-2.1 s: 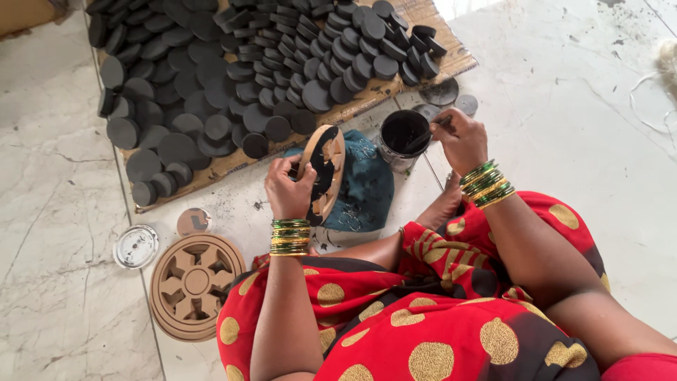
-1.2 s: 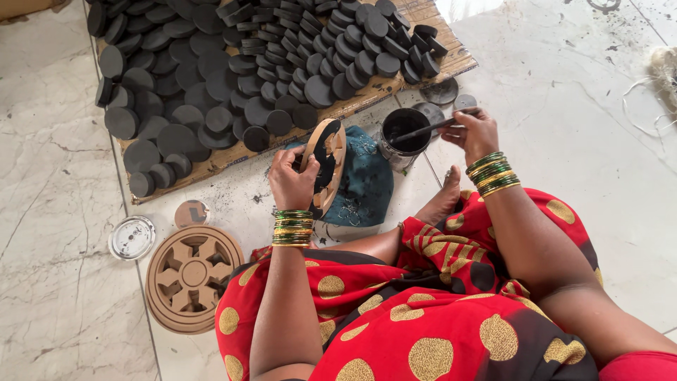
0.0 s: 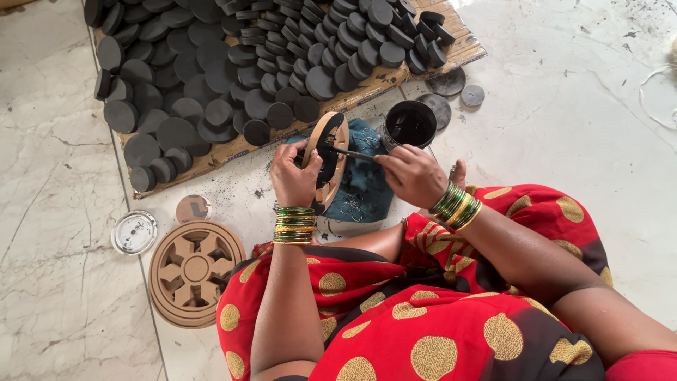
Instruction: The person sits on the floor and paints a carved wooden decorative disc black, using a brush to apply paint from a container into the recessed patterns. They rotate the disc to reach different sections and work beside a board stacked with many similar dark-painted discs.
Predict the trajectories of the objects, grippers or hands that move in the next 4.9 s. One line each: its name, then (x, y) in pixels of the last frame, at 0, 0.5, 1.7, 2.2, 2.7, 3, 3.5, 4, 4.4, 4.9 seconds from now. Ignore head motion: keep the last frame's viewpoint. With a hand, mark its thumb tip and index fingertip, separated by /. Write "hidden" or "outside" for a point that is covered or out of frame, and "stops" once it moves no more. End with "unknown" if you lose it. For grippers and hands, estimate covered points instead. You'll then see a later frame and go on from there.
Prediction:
thin dark paintbrush: (363, 157) (362, 159) (363, 156) (371, 145) (370, 142) (367, 147) (371, 142) (369, 159) (356, 160) (356, 163)
left hand: (316, 152)/(307, 144) (318, 151)/(308, 143) (318, 152)/(309, 143) (321, 151)/(313, 143) (324, 149)/(315, 139) (325, 149)/(316, 140) (329, 149)/(321, 141) (319, 146)/(310, 138) (299, 145)/(291, 138) (297, 144)/(289, 137)
right hand: (386, 170)/(379, 159) (381, 177)/(372, 160) (384, 176)/(376, 161) (382, 162)/(378, 148) (385, 161)/(380, 143) (385, 173)/(379, 152) (387, 157)/(379, 141) (384, 179)/(377, 160) (383, 178)/(367, 157) (387, 186)/(370, 163)

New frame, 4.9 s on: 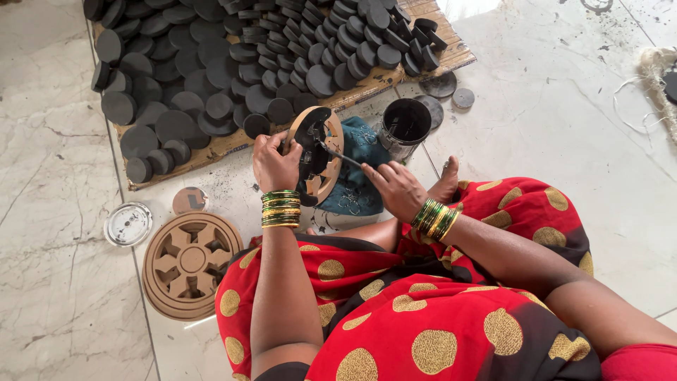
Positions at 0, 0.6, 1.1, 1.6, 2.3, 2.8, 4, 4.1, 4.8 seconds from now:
thin dark paintbrush: (352, 161) (362, 137) (361, 136) (361, 141) (362, 143) (366, 139) (364, 133) (364, 135) (362, 141)
right hand: (382, 185)/(366, 162) (383, 157)/(374, 139) (385, 158)/(375, 138) (380, 159)/(373, 140) (380, 156)/(375, 145) (381, 148)/(376, 139) (378, 144)/(373, 134) (379, 147)/(374, 137) (380, 154)/(374, 142)

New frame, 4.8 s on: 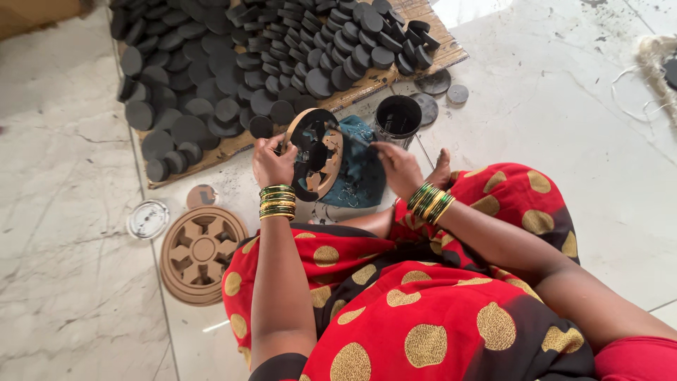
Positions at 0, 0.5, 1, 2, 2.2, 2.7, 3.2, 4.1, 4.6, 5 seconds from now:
thin dark paintbrush: (362, 140) (414, 102) (412, 130) (377, 156) (362, 150) (339, 157) stops
left hand: (293, 143)/(283, 136) (299, 141)/(294, 134) (270, 128)/(271, 120) (291, 137)/(288, 124) (291, 141)/(290, 129) (292, 149)/(294, 138) (292, 148)/(295, 138) (291, 151)/(291, 141) stops
right hand: (379, 151)/(373, 140) (435, 127)/(428, 113) (436, 141)/(422, 129) (406, 163)/(398, 155) (380, 156)/(375, 149) (358, 167)/(350, 154) stops

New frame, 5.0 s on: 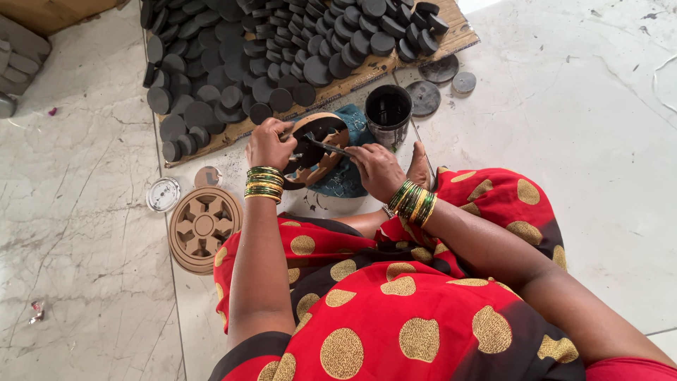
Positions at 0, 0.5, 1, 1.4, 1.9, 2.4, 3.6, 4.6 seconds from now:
thin dark paintbrush: (337, 149) (338, 163) (333, 160) (324, 168) (325, 167) (370, 139) (409, 95) (405, 101)
right hand: (355, 160)/(349, 148) (350, 170)/(347, 164) (346, 175)/(344, 161) (342, 187)/(335, 168) (343, 183)/(336, 165) (386, 138)/(386, 135) (423, 77)/(421, 84) (422, 107)/(422, 101)

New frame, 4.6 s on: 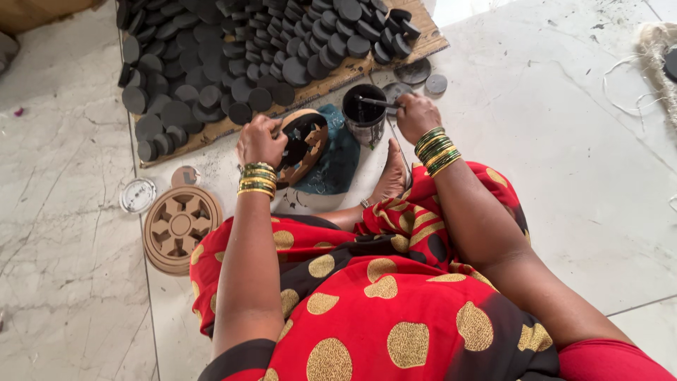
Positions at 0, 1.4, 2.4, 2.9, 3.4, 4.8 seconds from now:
thin dark paintbrush: (382, 103) (325, 148) (312, 160) (312, 157) (308, 160) (304, 174)
right hand: (398, 108)/(399, 103) (350, 154)/(346, 151) (330, 174)/(324, 159) (331, 170)/(327, 155) (326, 177)/(318, 157) (323, 189)/(317, 172)

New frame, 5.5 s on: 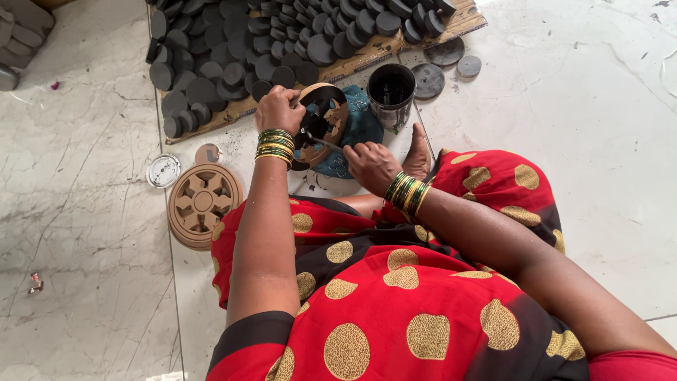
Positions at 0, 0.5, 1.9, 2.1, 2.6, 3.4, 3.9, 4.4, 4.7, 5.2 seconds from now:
partly black-painted carved wooden disc: (318, 126) (322, 126) (318, 126) (317, 127) (313, 130) (317, 128) (305, 135) (306, 137) (309, 142) (314, 128)
thin dark paintbrush: (333, 146) (327, 144) (320, 149) (328, 144) (334, 128) (337, 136) (343, 132) (341, 141) (343, 144) (339, 130)
left hand: (298, 105)/(299, 94) (304, 104)/(305, 95) (302, 104)/(301, 95) (298, 108)/(298, 96) (290, 112)/(291, 101) (296, 109)/(297, 97) (282, 123)/(279, 111) (294, 109)/(287, 106) (303, 109)/(297, 110) (297, 120)/(290, 116)
right hand: (350, 162)/(349, 149) (345, 158)/(337, 143) (334, 171)/(329, 158) (343, 159)/(338, 144) (346, 143)/(343, 128) (350, 154)/(345, 138) (353, 147)/(352, 134) (352, 160)/(350, 143) (354, 161)/(352, 146) (353, 153)/(347, 131)

